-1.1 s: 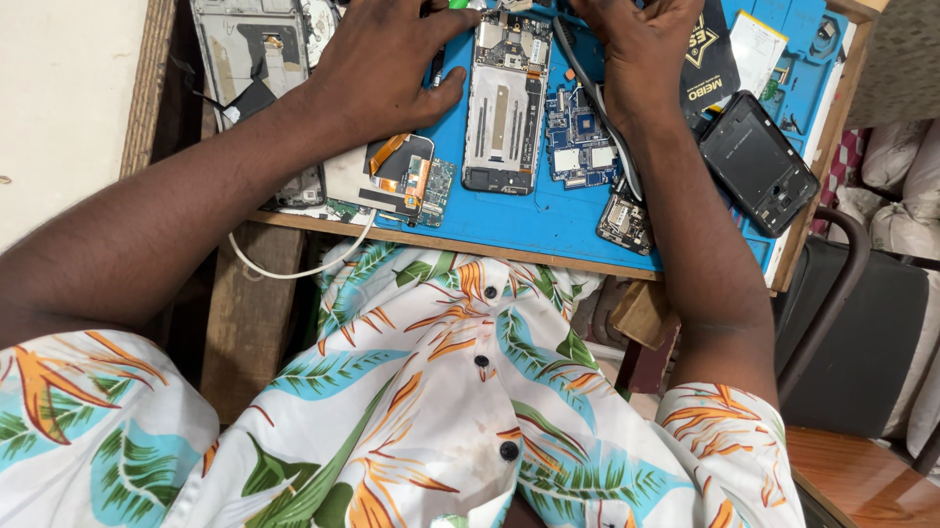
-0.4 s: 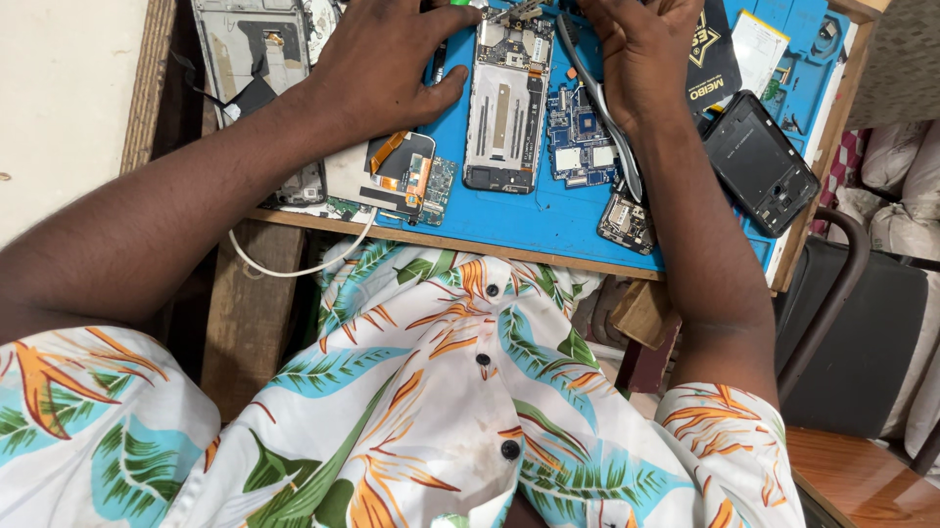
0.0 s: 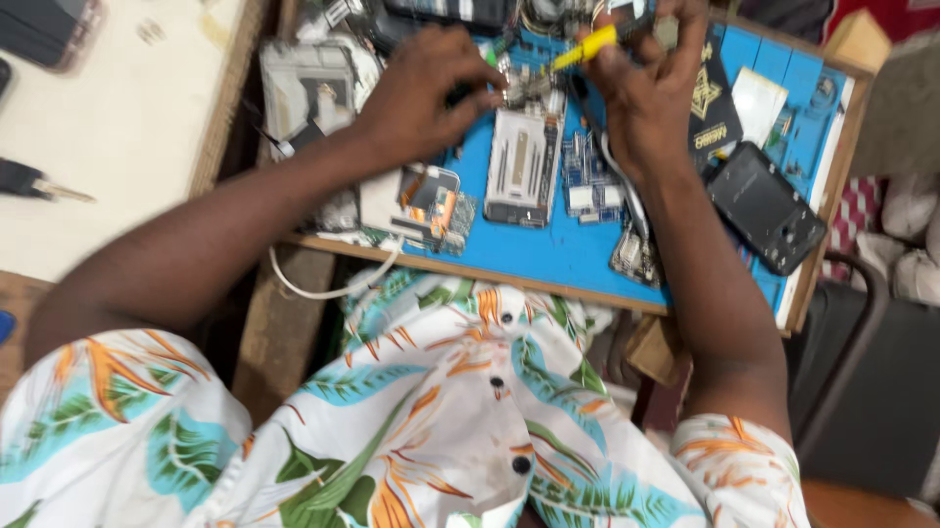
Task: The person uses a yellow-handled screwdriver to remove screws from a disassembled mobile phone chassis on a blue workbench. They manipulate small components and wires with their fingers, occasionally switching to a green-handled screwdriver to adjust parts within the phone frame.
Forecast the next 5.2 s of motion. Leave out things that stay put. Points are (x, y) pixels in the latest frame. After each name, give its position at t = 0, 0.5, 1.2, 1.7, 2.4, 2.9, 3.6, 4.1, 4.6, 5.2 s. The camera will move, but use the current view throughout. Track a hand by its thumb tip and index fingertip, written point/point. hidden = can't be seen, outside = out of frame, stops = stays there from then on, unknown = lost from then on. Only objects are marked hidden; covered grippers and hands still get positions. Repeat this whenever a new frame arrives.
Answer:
yellow and black screwdriver: (595, 44) (606, 32) (616, 39) (619, 40) (626, 43) (605, 86) (594, 46) (577, 43) (583, 44) (612, 50)
left hand: (495, 103)/(493, 87) (501, 88)/(489, 76) (487, 72)/(490, 61) (489, 77)/(497, 70) (491, 78)/(497, 69) (489, 75)/(492, 62) (484, 123)/(494, 86) (485, 131)/(494, 95) (483, 132)/(490, 95) (496, 102)/(493, 84)
right hand: (609, 59)/(673, 0) (615, 42)/(671, 0) (628, 46)/(689, 14) (629, 50)/(695, 15) (631, 58)/(702, 33) (601, 106)/(683, 92) (597, 66)/(658, 42) (586, 67)/(636, 39) (592, 63)/(647, 31) (614, 72)/(689, 33)

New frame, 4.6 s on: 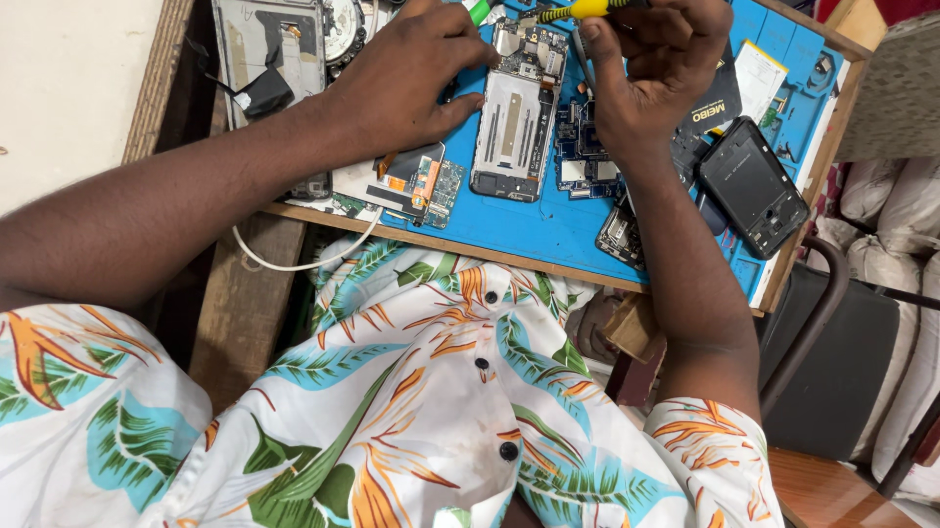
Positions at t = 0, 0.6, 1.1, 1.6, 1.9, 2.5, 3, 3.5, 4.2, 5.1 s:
yellow and black screwdriver: (589, 7) (620, 16) (623, 6) (614, 9) (612, 11) (605, 11) (631, 3) outside outside outside
left hand: (474, 101)/(483, 60) (490, 67)/(487, 47) (491, 48)/(490, 34) (489, 56)/(488, 44) (495, 60)/(489, 45) (498, 74)/(495, 54) (498, 83)/(494, 38) (484, 97)/(498, 52) (478, 98)/(490, 54) (474, 93)/(485, 48)
right hand: (597, 29)/outside (620, 41)/(704, 2) (626, 27)/outside (615, 33)/outside (599, 36)/outside (577, 43)/outside (597, 23)/outside outside outside outside

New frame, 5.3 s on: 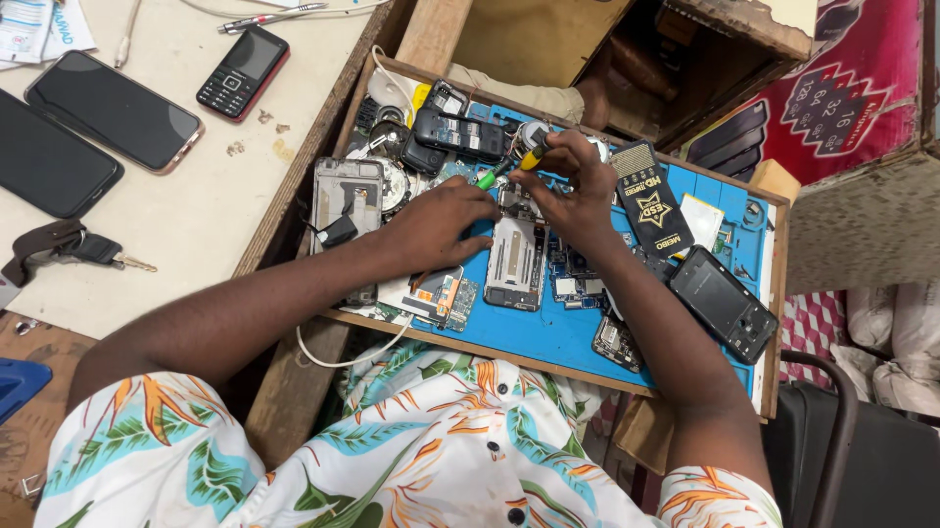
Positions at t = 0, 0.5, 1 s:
right hand: (515, 179)/(548, 137) (531, 166)/(558, 141) (519, 173)/(542, 150)

